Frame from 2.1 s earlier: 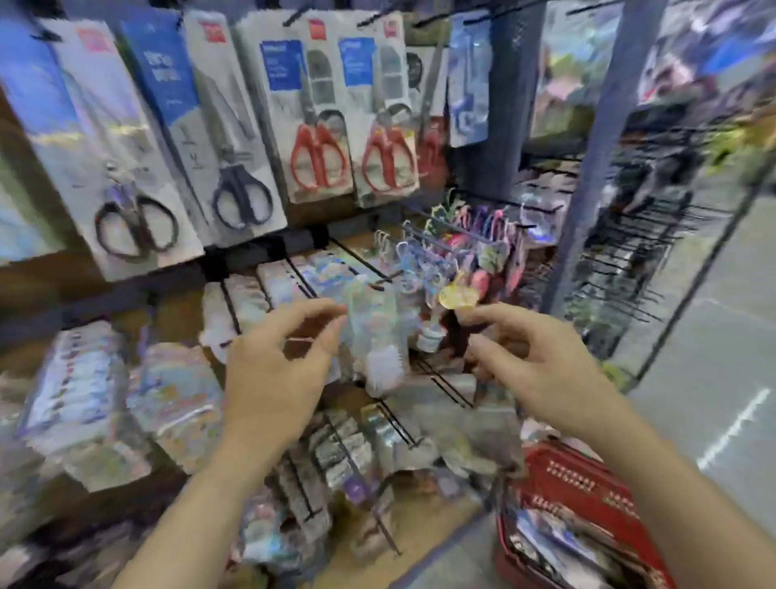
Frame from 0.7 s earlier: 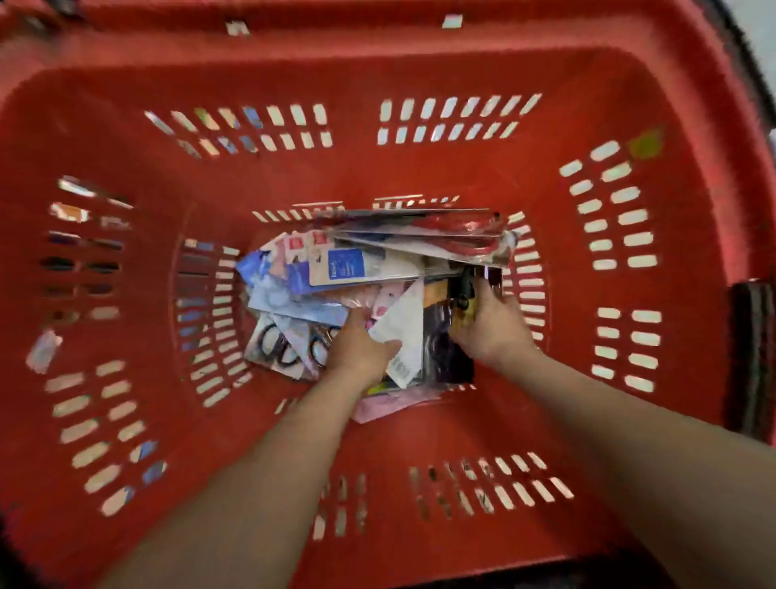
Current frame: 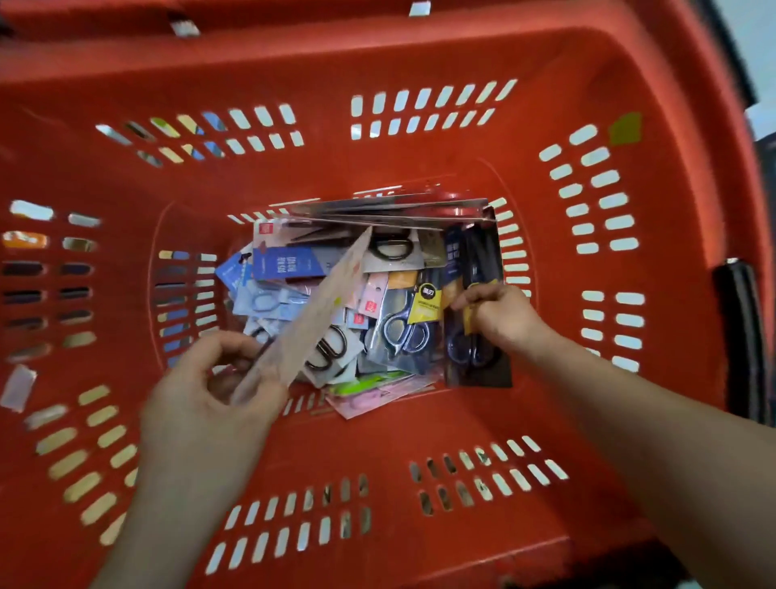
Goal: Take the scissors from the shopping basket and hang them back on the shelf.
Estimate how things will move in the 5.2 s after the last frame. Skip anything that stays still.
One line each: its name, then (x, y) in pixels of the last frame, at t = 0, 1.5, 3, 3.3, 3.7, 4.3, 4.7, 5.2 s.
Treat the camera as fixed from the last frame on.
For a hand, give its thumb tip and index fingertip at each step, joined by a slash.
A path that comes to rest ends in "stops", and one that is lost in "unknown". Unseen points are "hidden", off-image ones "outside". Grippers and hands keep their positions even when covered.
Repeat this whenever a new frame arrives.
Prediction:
green scissors pack: (367, 385) (367, 385) (379, 377) (371, 370) (379, 381) (424, 440) hidden hidden
pink scissors pack: (382, 398) (382, 398) (392, 386) (384, 378) (380, 370) (405, 517) hidden hidden
blue scissors on black and yellow card: (406, 322) (406, 322) (500, 372) (498, 374) (501, 373) (486, 516) outside hidden
blue scissors on black and yellow card: (475, 306) (500, 429) hidden hidden hidden hidden hidden hidden
black scissors on white and blue card: (306, 318) (473, 358) (531, 301) (526, 312) (530, 312) (578, 256) hidden hidden
left hand: (288, 372)/(274, 351) (396, 295)/(383, 300) (375, 377)/(335, 365) (347, 371)/(322, 332) (335, 350)/(339, 339) (447, 582)/(427, 531) unknown
right hand: (479, 322)/(453, 319) (479, 343)/(491, 311) (487, 361)/(484, 349) (487, 361)/(482, 351) (490, 358)/(486, 348) (480, 371)/(432, 366) unknown

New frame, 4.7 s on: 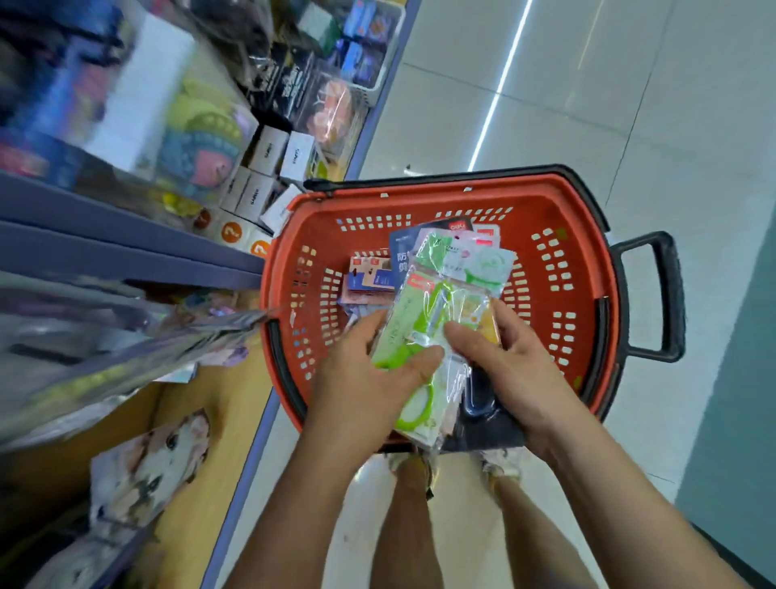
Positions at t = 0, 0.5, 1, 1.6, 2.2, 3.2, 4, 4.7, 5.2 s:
blue scissors on black and yellow card: (483, 389) (426, 92) hidden hidden hidden hidden hidden hidden hidden

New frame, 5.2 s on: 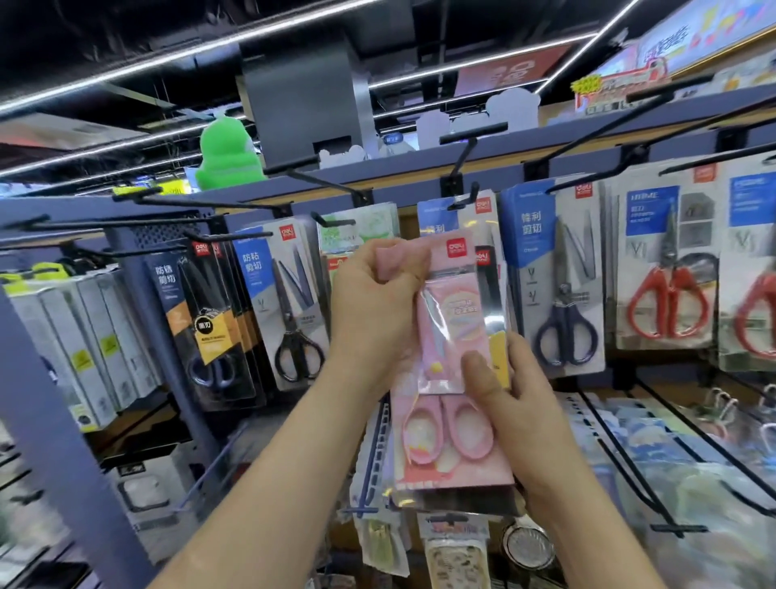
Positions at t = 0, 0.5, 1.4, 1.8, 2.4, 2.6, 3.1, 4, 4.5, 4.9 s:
pink scissors pack: (445, 364) (348, 332) (360, 327) (373, 292) (321, 290) stops
blue scissors on black and yellow card: (495, 340) (389, 370) (407, 357) (477, 355) (405, 426) (353, 439) (104, 422) (106, 344) (168, 323) (107, 278)
black scissors on white and blue card: hidden hidden hidden (516, 255) (453, 320) (408, 348) (242, 445) (190, 430) (266, 392) (256, 401)
left hand: (426, 250)/(424, 253) (316, 211)/(311, 207) (325, 262)/(320, 223) (340, 255)/(344, 221) (359, 279)/(367, 287) (297, 301)/(308, 308) (69, 281)/(87, 290) (191, 330)/(124, 280) (234, 330)/(156, 283) (199, 292)/(199, 284)
right hand: (457, 352)/(460, 348) (363, 362)/(376, 347) (417, 322)/(423, 350) (484, 339)/(478, 345) (418, 397)/(410, 394) (403, 382)/(374, 418) (260, 354)/(190, 421) (152, 404)/(160, 396) (278, 374)/(307, 298) (257, 386)/(302, 298)

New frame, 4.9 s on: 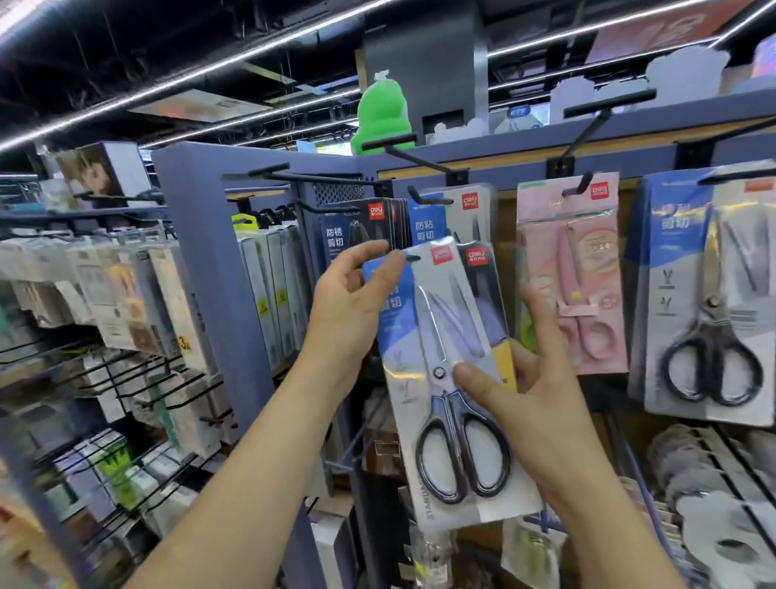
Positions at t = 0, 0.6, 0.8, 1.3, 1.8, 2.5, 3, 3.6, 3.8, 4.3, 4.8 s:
blue scissors on black and yellow card: (487, 310) (520, 363) (471, 375) (408, 385) (357, 310) (358, 307) (357, 289) stops
black scissors on white and blue card: (449, 383) (374, 407) (389, 448) (439, 585) (415, 466) (434, 418) (472, 409) (602, 435) (774, 442) outside outside
left hand: (397, 257)/(391, 249) (326, 269)/(351, 266) (366, 289)/(394, 275) (361, 251)/(364, 257) (288, 197)/(293, 218) (390, 275)/(333, 226) (375, 282)/(334, 241) (567, 313)/(566, 308) (765, 282)/(749, 270) outside outside
right hand: (454, 367)/(513, 277) (551, 349)/(543, 301) (509, 358)/(490, 342) (423, 393)/(409, 363) (380, 323)/(371, 344) (424, 341)/(419, 335) (485, 366)/(493, 323) (684, 513)/(643, 499) outside outside outside

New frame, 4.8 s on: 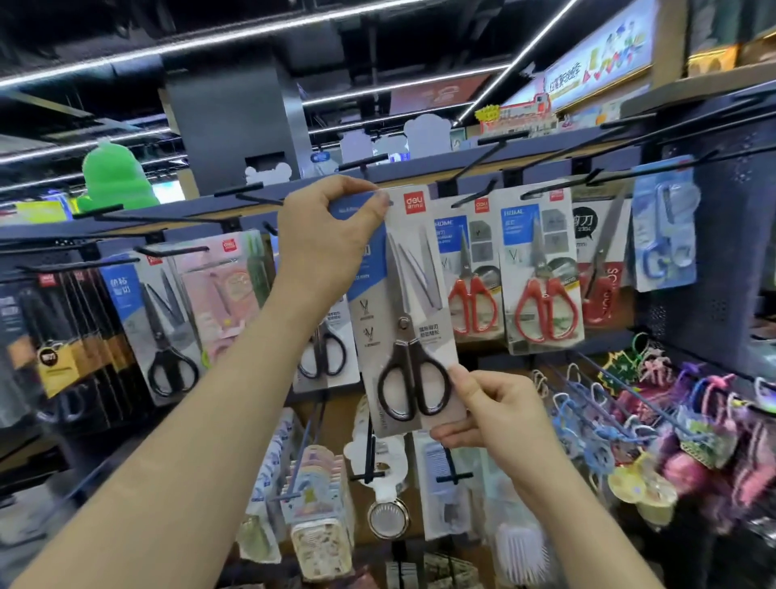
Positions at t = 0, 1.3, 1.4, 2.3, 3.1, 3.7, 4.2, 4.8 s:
black scissors on white and blue card: (398, 310) (438, 270) (444, 265) (324, 316) (301, 317) (279, 308) (328, 324) hidden
left hand: (386, 190)/(384, 188) (367, 233)/(365, 225) (357, 224)/(355, 220) (269, 208)/(270, 210) (299, 308)/(255, 247) (301, 346)/(301, 312) outside outside
right hand: (449, 367)/(436, 403) (500, 299)/(488, 300) (509, 284)/(505, 289) (398, 364)/(386, 375) (363, 377)/(352, 386) (404, 416)/(385, 403) outside outside

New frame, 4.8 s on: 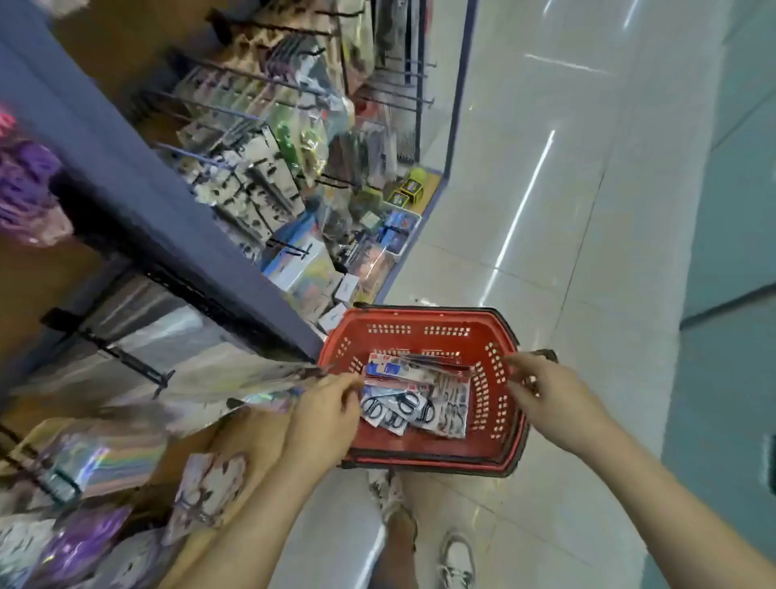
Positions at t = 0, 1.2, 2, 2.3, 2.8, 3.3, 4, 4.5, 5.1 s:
scissors on red, white and gold Aihao card: hidden (433, 376) (423, 389) (425, 396) (403, 384) (376, 383) (376, 346) (450, 375) (436, 389)
scissors on red, white and gold Aihao card: hidden hidden (423, 415) (425, 430) (421, 402) (396, 410) (360, 337) (469, 344) (458, 385)
scissors on large white Deli card: hidden hidden hidden hidden (444, 376) (455, 371) (463, 364) (466, 331) (461, 324)
scissors on small white Deli card: hidden hidden hidden hidden (431, 433) (433, 402) (396, 361) (393, 355) (393, 355)
black scissors on white and blue card: hidden hidden hidden hidden hidden (405, 382) (416, 372) (425, 363) (397, 372)
scissors on cream card with blue label: (398, 369) (407, 394) hidden hidden hidden hidden hidden hidden hidden
red scissors pack: hidden (428, 347) (414, 340) stops
left hand: (351, 392)/(365, 379) (391, 393)/(390, 391) (417, 415)/(419, 396) (425, 398)/(415, 390) (403, 396)/(396, 388) (379, 394)/(379, 382) (376, 379)/(372, 356) (441, 399)/(437, 369) (423, 399)/(418, 381)
right hand: (508, 384)/(498, 360) (449, 391)/(449, 379) (417, 395)/(415, 399) (422, 407)/(419, 406) (426, 395)/(427, 404) (439, 395)/(436, 395) (448, 395)/(446, 388) (439, 378)/(430, 385) (442, 379)/(438, 384)

